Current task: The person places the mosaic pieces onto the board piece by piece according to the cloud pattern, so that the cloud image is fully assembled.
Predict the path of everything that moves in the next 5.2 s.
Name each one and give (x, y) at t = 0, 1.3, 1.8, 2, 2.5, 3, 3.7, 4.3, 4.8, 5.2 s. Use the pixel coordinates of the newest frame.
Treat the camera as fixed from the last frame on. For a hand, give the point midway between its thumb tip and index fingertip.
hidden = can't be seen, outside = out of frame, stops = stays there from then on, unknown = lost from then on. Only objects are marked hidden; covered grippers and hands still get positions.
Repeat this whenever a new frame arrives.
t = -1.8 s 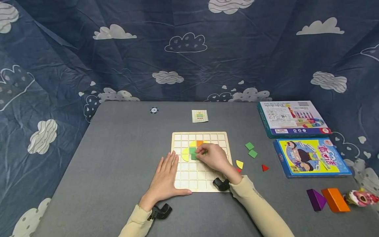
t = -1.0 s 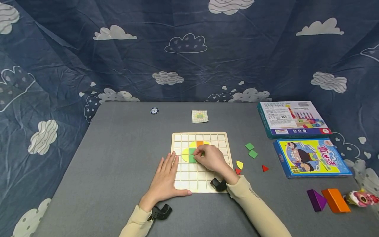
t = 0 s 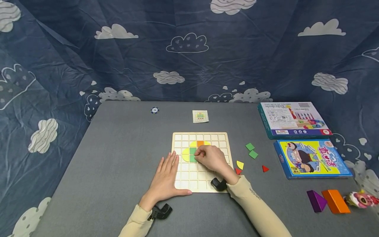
green square tile: (250, 147) (250, 147) (250, 146) (250, 146) (248, 147) (240, 146) (214, 151) (204, 156) (201, 157) (201, 158)
right hand: (201, 157) (250, 143) (254, 145) (254, 146) (251, 146) (245, 145) (221, 151) (210, 154) (207, 156) (207, 157)

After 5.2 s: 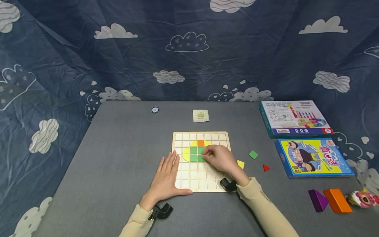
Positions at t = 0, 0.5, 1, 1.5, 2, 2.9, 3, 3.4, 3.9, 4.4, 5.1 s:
green square tile: (253, 155) (253, 155) (253, 155) (253, 155) (253, 154) (253, 154) (253, 154) (252, 153) (248, 151) (229, 150) (211, 156)
right hand: (208, 156) (209, 155) (209, 157) (213, 156) (240, 148) (257, 153) (257, 153) (256, 152) (251, 150) (233, 151) (218, 154)

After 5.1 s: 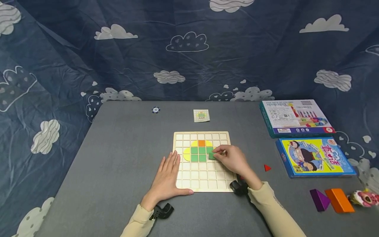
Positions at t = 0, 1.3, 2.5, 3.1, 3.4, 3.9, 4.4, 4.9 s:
right hand: (218, 154) (217, 155) (219, 157) (238, 152) (245, 155) (246, 161) stops

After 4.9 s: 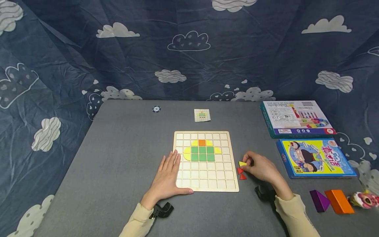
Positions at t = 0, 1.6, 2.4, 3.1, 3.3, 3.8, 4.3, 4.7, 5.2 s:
yellow quarter-circle tile: (243, 164) (230, 153) (220, 157) stops
right hand: (247, 164) (235, 153) (225, 156) (224, 155) (224, 155) (224, 155) (224, 156) (230, 156) (244, 156)

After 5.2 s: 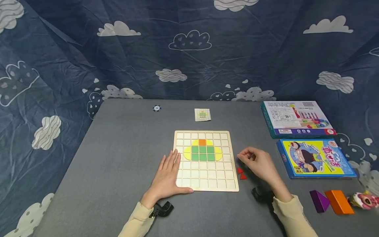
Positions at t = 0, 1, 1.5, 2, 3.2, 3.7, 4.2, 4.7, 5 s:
red triangle tile: (240, 170) (240, 170) (240, 169) (241, 168) (243, 167) (242, 166) (235, 161) (207, 165) (200, 166)
right hand: (244, 156) (245, 168) (244, 168) (244, 167) (246, 167) (246, 167) (239, 162) (212, 164) (205, 165)

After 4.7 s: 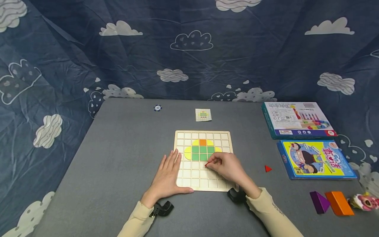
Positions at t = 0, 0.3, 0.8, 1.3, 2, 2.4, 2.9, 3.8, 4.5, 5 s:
red triangle tile: (207, 165) (200, 166) (195, 167) stops
right hand: (213, 164) (206, 165) (201, 164) (201, 163) (202, 165) (208, 165) (233, 163) (245, 173) (247, 170) (248, 172)

